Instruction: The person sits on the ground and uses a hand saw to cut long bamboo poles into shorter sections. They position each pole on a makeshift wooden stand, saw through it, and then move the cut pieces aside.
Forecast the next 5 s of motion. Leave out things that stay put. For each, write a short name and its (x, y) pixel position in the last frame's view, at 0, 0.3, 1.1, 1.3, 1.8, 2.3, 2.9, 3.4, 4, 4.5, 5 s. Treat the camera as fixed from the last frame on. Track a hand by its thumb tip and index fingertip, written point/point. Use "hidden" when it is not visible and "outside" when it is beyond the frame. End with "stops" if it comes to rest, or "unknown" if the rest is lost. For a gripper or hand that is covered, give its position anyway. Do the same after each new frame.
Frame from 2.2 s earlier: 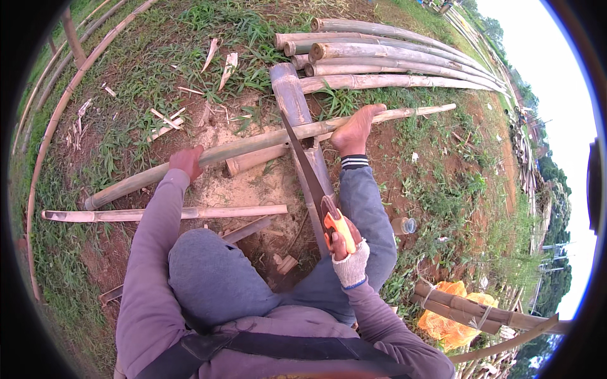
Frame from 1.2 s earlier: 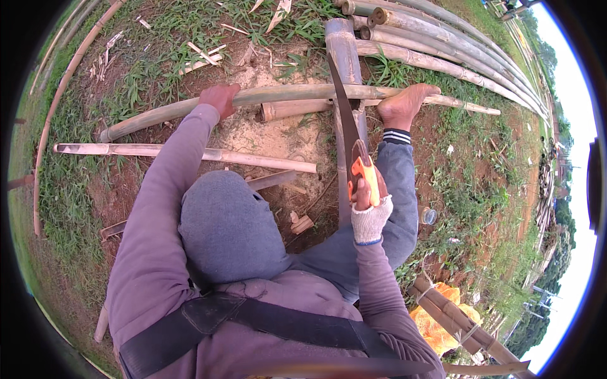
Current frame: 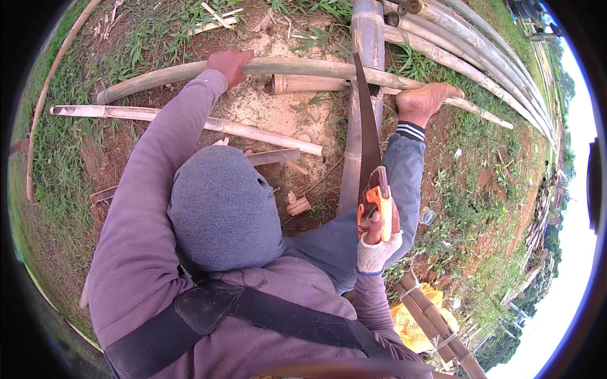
hand saw with orange handle: (371, 156) (372, 88) (367, 139) (367, 85) (373, 133) (367, 103) (365, 126) (366, 117) (368, 147) (367, 124) (374, 118)
right hand: (377, 213)/(388, 190) (379, 124)/(383, 116) (372, 176)/(384, 162) (373, 112)/(381, 108) (385, 178)/(387, 178) (374, 138)/(376, 143) (371, 175)/(373, 181) (372, 162)/(373, 167) (374, 199)/(375, 201) (373, 165)/(373, 167) (386, 158)/(383, 164)

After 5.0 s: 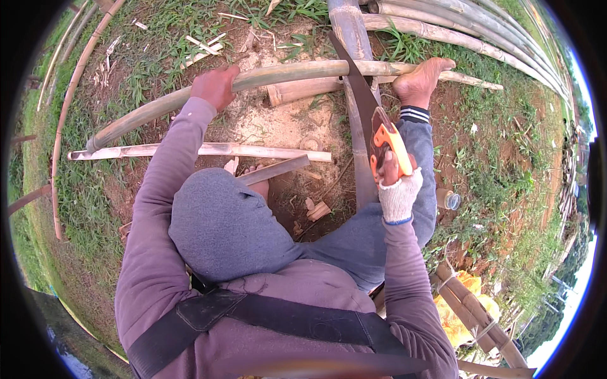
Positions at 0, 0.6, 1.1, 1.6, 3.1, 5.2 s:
hand saw with orange handle: (370, 112) (372, 128) (365, 121) (360, 106) (369, 101) hidden
right hand: (390, 150)/(389, 156) (398, 170)/(398, 174) (390, 165)/(391, 165) (379, 149)/(382, 150) (394, 141)/(398, 145) (436, 328)/(470, 337)

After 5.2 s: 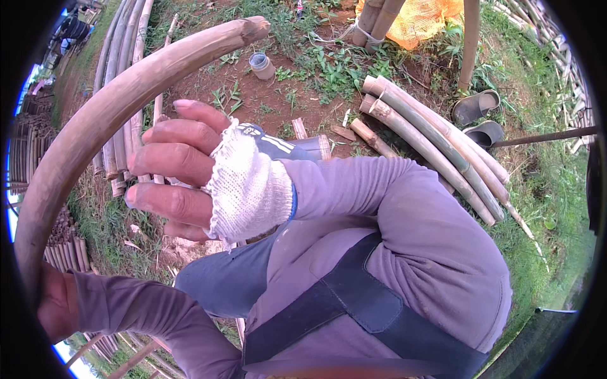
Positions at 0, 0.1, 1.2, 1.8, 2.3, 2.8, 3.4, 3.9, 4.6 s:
greenish bamboo pole section: hidden (104, 155) (427, 147) (402, 129) (418, 126) stops
thin tapered bamboo piece: (159, 99) (159, 99) (159, 99) (159, 99) (101, 161) (48, 248) hidden hidden hidden
right hand: (183, 206)/(157, 178) (178, 176)/(141, 141) (431, 152)/(453, 129) (356, 147)/(353, 123) (221, 170)/(212, 152) (135, 205)/(142, 210) (179, 323)/(157, 300) unknown

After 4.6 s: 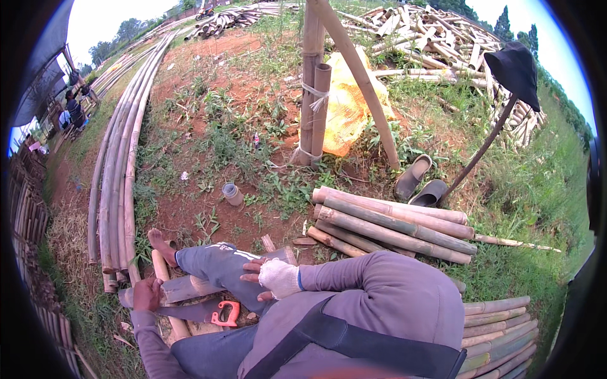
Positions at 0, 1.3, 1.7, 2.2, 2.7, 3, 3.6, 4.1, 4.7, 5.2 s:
left hand: (157, 285)/(159, 280) (179, 330)/(170, 319) (180, 328)/(170, 319) (177, 326)/(167, 317) (177, 333)/(171, 326) (173, 316)/(173, 308) (188, 320)/(182, 309) (186, 322)/(179, 312) (185, 321)/(178, 310) (185, 317)/(178, 305)
right hand: (263, 296)/(244, 275) (143, 321)/(108, 315) (130, 293)/(113, 278) (152, 267)/(143, 252) (119, 257)/(81, 195) (213, 241)/(207, 226) (225, 253)/(225, 244) (225, 253)/(225, 243) (226, 253)/(225, 243) (223, 268)/(218, 260)

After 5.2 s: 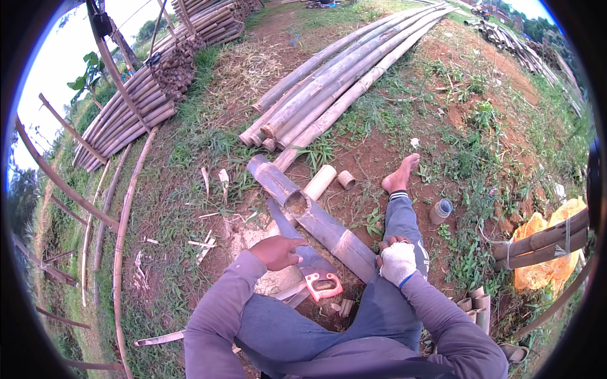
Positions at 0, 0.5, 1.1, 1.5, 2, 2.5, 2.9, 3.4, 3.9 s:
hand saw with orange handle: (309, 260) (309, 260) (299, 203) (292, 168) (323, 165) (381, 214) (369, 203) (370, 200) (371, 206)
long pale bamboo pole: (340, 71) (340, 71) (340, 71) (340, 71) (330, 88) (364, 87) (364, 87) (367, 92) (372, 87)
left hand: (298, 260)/(304, 243) (301, 261)/(305, 242) (312, 271)/(323, 244) (311, 275)/(323, 246) (302, 275)/(312, 246) (319, 221)/(320, 202) (318, 161)/(306, 136) (315, 161)/(301, 146) (310, 163)/(297, 145)
right hand: (375, 262)/(380, 251) (314, 306)/(327, 297) (334, 250)/(343, 239) (323, 201)/(331, 193) (366, 206)/(369, 195) (373, 246)/(378, 235) (361, 246)/(368, 243) (362, 244)/(367, 242) (361, 244)/(371, 247)

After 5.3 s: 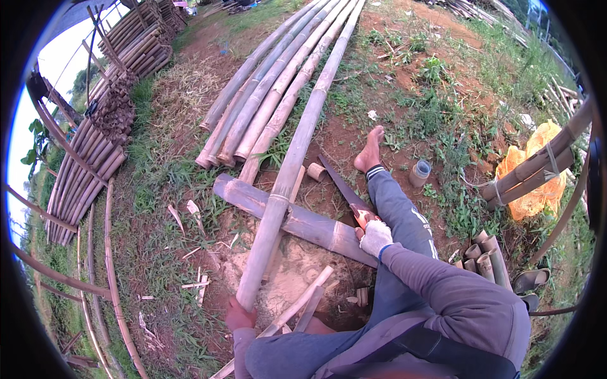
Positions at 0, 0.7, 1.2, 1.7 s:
long pale bamboo pole: (303, 137) (315, 166) (309, 182) (314, 176)
left hand: (255, 312)/(232, 298) (285, 333)/(266, 321) (289, 328)/(272, 315) (289, 326)/(272, 315)

